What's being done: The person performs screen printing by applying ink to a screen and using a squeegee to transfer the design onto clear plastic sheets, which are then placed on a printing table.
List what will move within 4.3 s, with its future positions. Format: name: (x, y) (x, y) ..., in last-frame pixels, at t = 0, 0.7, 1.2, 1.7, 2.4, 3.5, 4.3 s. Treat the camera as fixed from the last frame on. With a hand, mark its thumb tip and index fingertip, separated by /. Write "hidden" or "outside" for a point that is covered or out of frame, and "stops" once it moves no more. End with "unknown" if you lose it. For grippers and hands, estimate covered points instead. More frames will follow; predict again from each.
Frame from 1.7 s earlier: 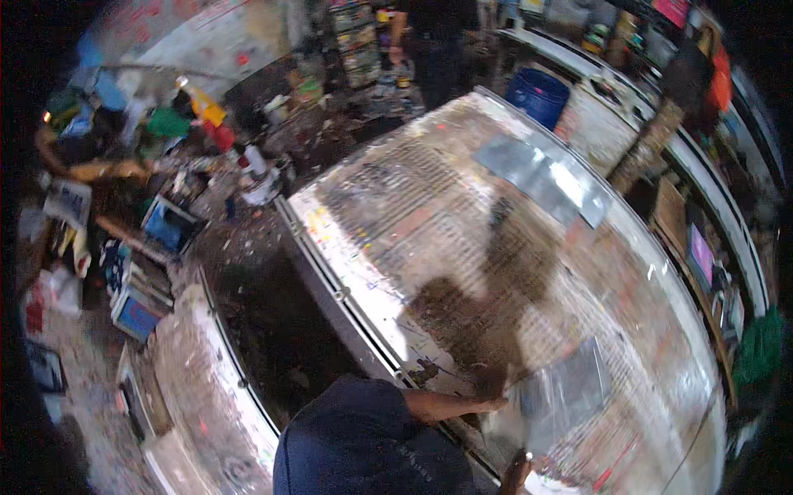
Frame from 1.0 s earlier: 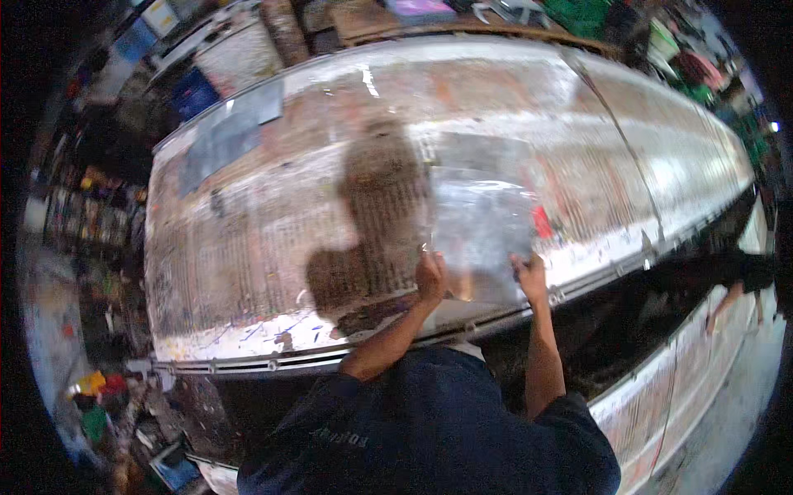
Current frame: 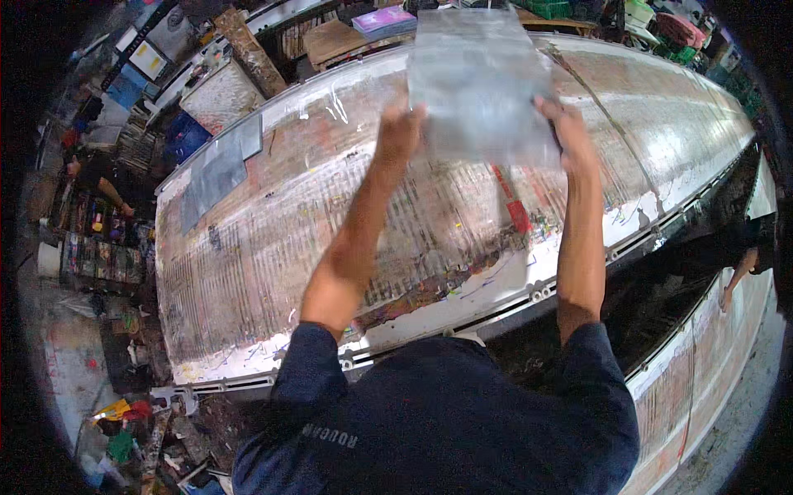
stack of clear plastic sheets: (478, 87) (483, 204) (481, 220) stops
single clear plastic sheet: hidden (466, 242) (390, 237) (346, 269) (319, 275) (325, 289) (319, 290)
left hand: (420, 111)/(421, 108) (432, 216)/(435, 228) (301, 189)/(314, 198) (302, 264)/(297, 265) (286, 305)/(285, 306) (291, 313)/(288, 314) (299, 309)/(292, 301)
right hand: (536, 104)/(529, 105) (509, 257)/(525, 239) (477, 245)/(475, 245) (379, 246)/(382, 244) (355, 291)/(366, 287) (357, 298)/(369, 292) (347, 298)/(359, 288)

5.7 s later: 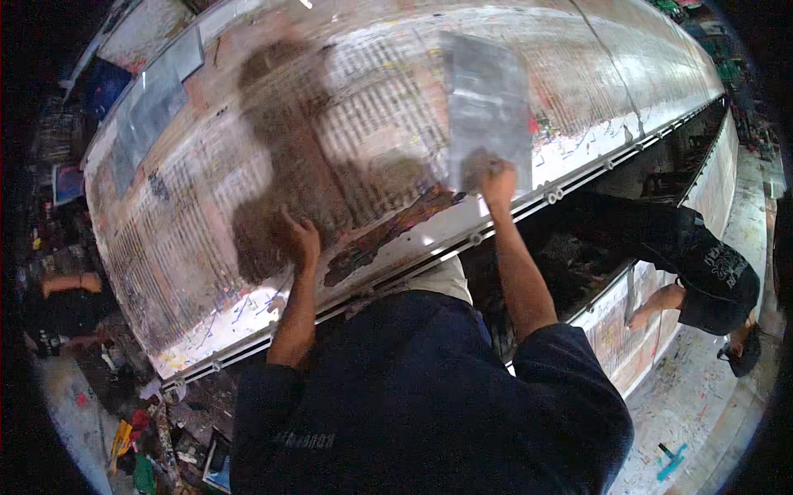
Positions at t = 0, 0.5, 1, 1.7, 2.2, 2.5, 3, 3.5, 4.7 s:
stack of clear plastic sheets: (488, 114) (476, 108) (481, 105) (550, 94) (537, 103) stops
left hand: (308, 211)/(289, 198) (453, 164)/(432, 150) (452, 148)/(436, 153) (536, 120)/(527, 104) (521, 157)/(511, 135) (524, 162)/(512, 136) (527, 166)/(515, 135) stops
right hand: (486, 172)/(493, 161) (507, 173)/(514, 179) (524, 146)/(518, 136) (586, 138)/(584, 135) (526, 134)/(527, 135) (513, 134)/(522, 141) (516, 134)/(526, 139) (512, 138)/(515, 142) (668, 22)/(668, 20)

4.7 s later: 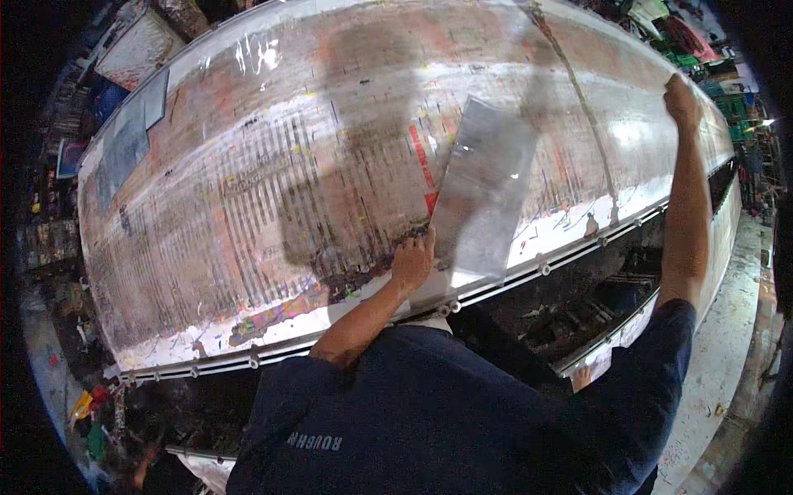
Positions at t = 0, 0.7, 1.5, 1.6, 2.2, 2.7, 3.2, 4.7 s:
stack of clear plastic sheets: (484, 188) (473, 199) stops
single clear plastic sheet: (644, 80) (353, 175) (304, 210) (302, 211) (301, 219) (268, 237) (290, 232) (292, 227)
left hand: (435, 262)/(432, 227) (357, 211)/(390, 215) (272, 259)/(283, 251) (264, 265)/(274, 259) (278, 263)/(276, 265) (268, 252)/(278, 236) (253, 264)/(248, 260) (268, 267)/(266, 269)
right hand: (668, 85)/(670, 81) (396, 197)/(395, 191) (348, 262)/(349, 258) (344, 251)/(347, 245) (353, 251)/(356, 245) (298, 264)/(293, 247) (349, 245)/(352, 248) (351, 257)/(357, 251)

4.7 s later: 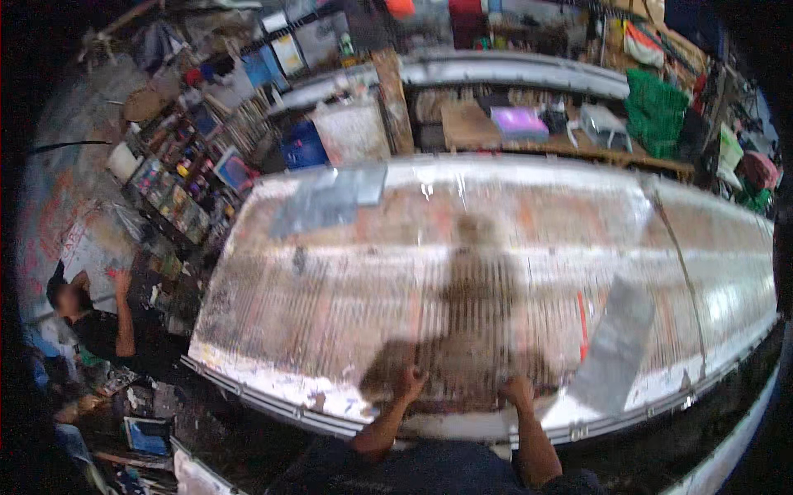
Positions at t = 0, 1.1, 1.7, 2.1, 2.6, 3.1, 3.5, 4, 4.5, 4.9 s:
single clear plastic sheet: (463, 346) (476, 346) (468, 357) (471, 362) (467, 364) (465, 365) (466, 365) (466, 363) (467, 364) (475, 360)
left hand: (426, 370)/(420, 372) (426, 367)/(425, 367) (425, 372)/(418, 374) (424, 379)/(415, 380) (423, 382)/(412, 382) (424, 382)/(414, 383) (425, 383)/(415, 384) (424, 381)/(413, 383) (425, 382)/(415, 385) (440, 377)/(438, 360)
right hand: (504, 386)/(509, 383) (511, 379)/(526, 374) (500, 383)/(504, 386) (504, 395)/(510, 395) stops

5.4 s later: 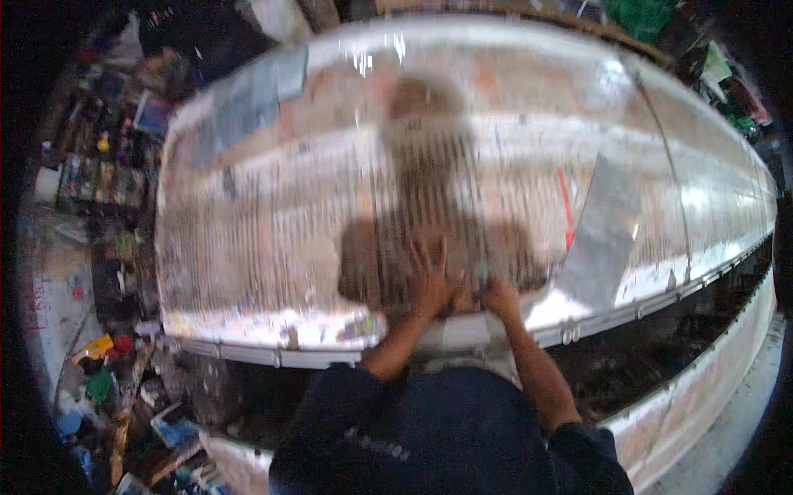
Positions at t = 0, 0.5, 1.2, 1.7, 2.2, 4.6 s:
stack of clear plastic sheets: (602, 235) (602, 235) (599, 228) (604, 226) (711, 193) (667, 221)
left hand: (463, 275)/(442, 241) (453, 276)/(435, 238) (556, 256)/(539, 243) (568, 257)/(547, 242) (703, 197)/(697, 168) (657, 285)/(655, 273)
right hand: (480, 293)/(489, 290) (495, 300)/(495, 293) (593, 271)/(604, 272) (597, 279)/(597, 276) (725, 207)/(717, 190) (651, 256)/(651, 263)

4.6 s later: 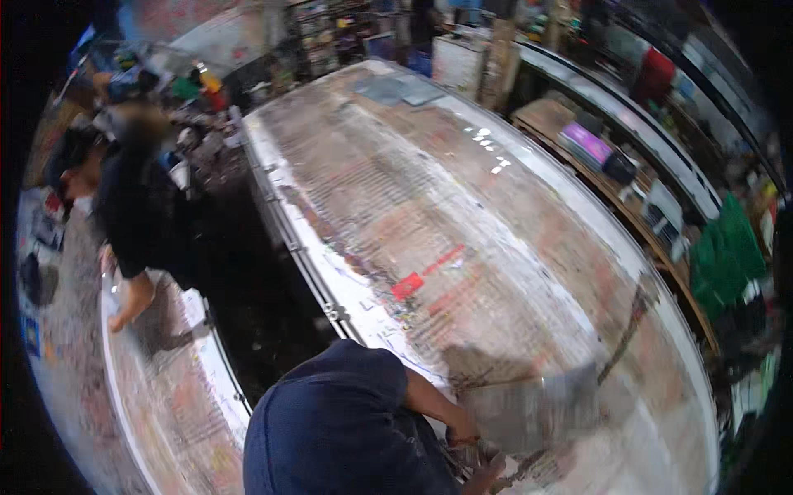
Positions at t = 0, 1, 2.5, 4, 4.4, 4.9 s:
stack of clear plastic sheets: (533, 411) (529, 411) (528, 427) stops
single clear plastic sheet: hidden (697, 340) (396, 261) (390, 266) (392, 264) (404, 266)
left hand: (456, 444)/(470, 441) (482, 439)/(478, 438) (353, 252)/(351, 247) (348, 256)/(345, 249) (350, 255)/(349, 247) (406, 270)/(418, 249)
right hand: (493, 440)/(486, 447) (715, 380)/(709, 365) (393, 306)/(401, 312) (388, 312)/(397, 320) (393, 309)/(399, 314) (391, 309)/(394, 314)

